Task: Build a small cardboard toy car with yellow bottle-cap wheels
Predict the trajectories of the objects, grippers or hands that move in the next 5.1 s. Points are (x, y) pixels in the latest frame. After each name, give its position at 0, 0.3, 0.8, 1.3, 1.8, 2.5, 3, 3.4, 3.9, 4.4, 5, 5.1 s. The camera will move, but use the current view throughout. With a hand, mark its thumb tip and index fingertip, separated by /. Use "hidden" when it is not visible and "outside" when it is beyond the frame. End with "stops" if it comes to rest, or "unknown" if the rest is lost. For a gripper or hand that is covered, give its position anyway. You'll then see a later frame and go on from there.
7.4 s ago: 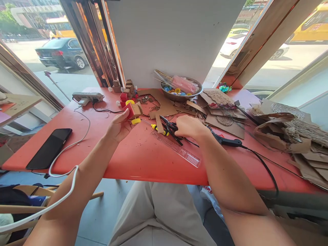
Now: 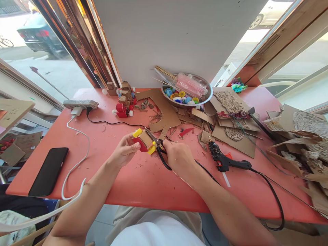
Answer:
red cardboard car body: (143, 141) (137, 138) (131, 136) (135, 138) (129, 139) (131, 140) (127, 139) (130, 135) (136, 131) (131, 134) stops
axle with yellow bottle-cap wheels: (145, 141) (138, 138) (131, 139) (136, 140) (132, 138) (135, 140) (128, 139) (130, 136) (137, 132) (133, 134) stops
black-handled scissors: (159, 146) (171, 135) (174, 130) (169, 134) (172, 135) (177, 141) (173, 136) (159, 140) (154, 143) (148, 148) stops
left hand: (141, 144)/(147, 141) (133, 140)/(140, 138) (128, 134)/(137, 131) (130, 135)/(137, 135) (133, 143)/(131, 138) (134, 146)/(133, 139) (130, 141)/(129, 137) (129, 130)/(130, 133) (134, 125)/(137, 129) (133, 133)/(136, 134) (134, 131)/(134, 132) (133, 129)/(132, 132)
right hand: (158, 148)/(160, 150) (168, 137)/(171, 141) (170, 136)/(175, 136) (166, 141)/(170, 139) (174, 143)/(178, 138) (179, 149)/(182, 145) (173, 143)/(176, 142) (157, 149)/(162, 145) (150, 152)/(155, 145) (146, 157)/(150, 151) (147, 156)/(149, 153) (147, 153)/(149, 151)

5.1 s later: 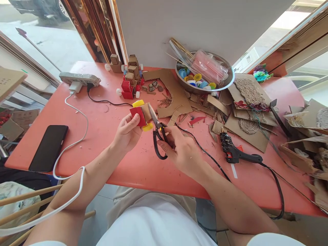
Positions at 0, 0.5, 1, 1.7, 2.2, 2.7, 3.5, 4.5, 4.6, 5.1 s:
red cardboard car body: (140, 115) (139, 114) (142, 120) (143, 121) (146, 124) (147, 123) (140, 117) (140, 123) (140, 122) (142, 115)
axle with yellow bottle-cap wheels: (143, 115) (140, 116) (145, 120) (145, 121) (148, 124) (148, 124) (139, 119) (141, 124) (141, 124) (143, 116)
black-handled scissors: (158, 131) (167, 130) (161, 134) (162, 133) (163, 134) (163, 132) (177, 121) (184, 120) (185, 120) (188, 123)
left hand: (141, 110)/(140, 114) (136, 108)/(143, 110) (144, 114)/(144, 118) (142, 118)/(143, 115) (144, 121)/(143, 123) (144, 122)/(145, 122) (137, 109)/(145, 111) (138, 126)/(141, 119) (138, 127)/(140, 120) (145, 120)/(140, 112)
right hand: (156, 138)/(157, 135) (157, 140)/(163, 134) (156, 141)/(160, 136) (156, 139)/(162, 137) (158, 138)/(161, 136) (158, 137)/(161, 138) (170, 129)/(177, 127) (187, 128)/(188, 126) (187, 128)/(188, 126) (153, 127)/(154, 124)

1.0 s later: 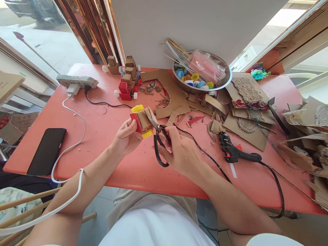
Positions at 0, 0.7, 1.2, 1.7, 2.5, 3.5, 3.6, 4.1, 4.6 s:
red cardboard car body: (140, 122) (141, 122) (144, 125) (145, 124) (137, 118) (138, 124) (139, 123) (140, 116) (139, 113)
axle with yellow bottle-cap wheels: (142, 122) (143, 123) (146, 126) (146, 125) (137, 121) (139, 125) (140, 125) (142, 118) (143, 109)
black-handled scissors: (159, 135) (160, 134) (161, 135) (162, 133) (176, 122) (183, 120) (183, 120) (186, 123) (186, 123)
left hand: (142, 116)/(142, 119) (140, 120)/(141, 116) (142, 123)/(141, 125) (141, 123)/(143, 124) (134, 110)/(143, 112) (136, 128)/(139, 120) (136, 128)/(139, 121) (143, 121)/(138, 113) (143, 113)/(140, 115)
right hand: (154, 142)/(159, 137) (154, 140)/(160, 138) (156, 139)/(159, 137) (156, 138)/(159, 139) (169, 129)/(175, 128) (186, 128)/(187, 126) (186, 128)/(186, 126) (151, 128)/(152, 125) (133, 106)/(135, 115)

